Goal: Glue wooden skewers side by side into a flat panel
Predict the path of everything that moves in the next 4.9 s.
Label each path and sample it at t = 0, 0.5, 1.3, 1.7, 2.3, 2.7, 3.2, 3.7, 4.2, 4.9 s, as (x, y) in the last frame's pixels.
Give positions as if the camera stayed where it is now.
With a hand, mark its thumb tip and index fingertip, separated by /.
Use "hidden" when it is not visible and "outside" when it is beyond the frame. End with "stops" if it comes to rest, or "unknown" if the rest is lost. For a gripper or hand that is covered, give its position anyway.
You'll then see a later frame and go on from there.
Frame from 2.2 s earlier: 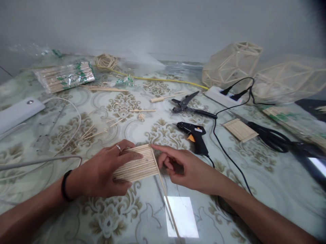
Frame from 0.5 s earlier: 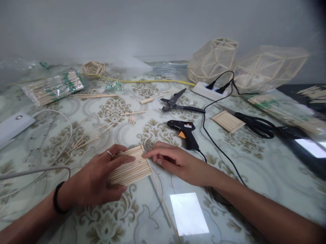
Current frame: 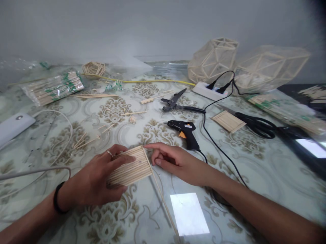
right hand: (156, 160)/(142, 149) (155, 162)/(140, 149) (155, 162)/(141, 154) (156, 163)/(141, 156) (158, 165)/(140, 154) (156, 163)/(139, 159) stops

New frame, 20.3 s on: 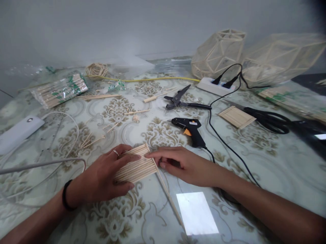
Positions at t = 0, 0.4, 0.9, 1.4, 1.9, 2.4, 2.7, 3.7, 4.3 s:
right hand: (161, 163)/(146, 159) (161, 163)/(145, 158) (161, 163)/(145, 159) (161, 162)/(146, 158) (161, 162)/(146, 158) (161, 162)/(146, 158) (161, 162)/(146, 158) (161, 163)/(145, 159) (160, 163)/(144, 150)

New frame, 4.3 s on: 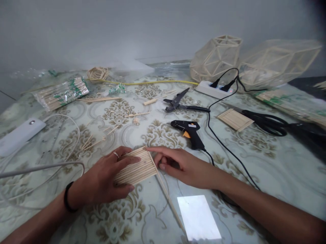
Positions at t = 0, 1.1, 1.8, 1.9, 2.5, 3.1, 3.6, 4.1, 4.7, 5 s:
flat wooden skewer panel with long crosspiece: (131, 169) (134, 171) (134, 170) (134, 170) (125, 195) (123, 209) (127, 205) (126, 204) (133, 208) (135, 208)
left hand: (128, 183)/(140, 160) (129, 185)/(143, 161) (128, 183)/(142, 161) (129, 183)/(141, 160) (133, 171)/(138, 160) (138, 169)/(130, 183) (135, 167)/(125, 180) (134, 164)/(124, 178) (141, 173)/(135, 185) (141, 173)/(134, 186)
right hand: (160, 165)/(144, 152) (154, 168)/(165, 171) (154, 163)/(167, 170) (153, 169)/(166, 171) (155, 178)/(163, 179) (146, 196)/(160, 199) (149, 202)/(167, 198) (147, 195)/(163, 196) (149, 188)/(154, 191) (150, 191)/(157, 192)

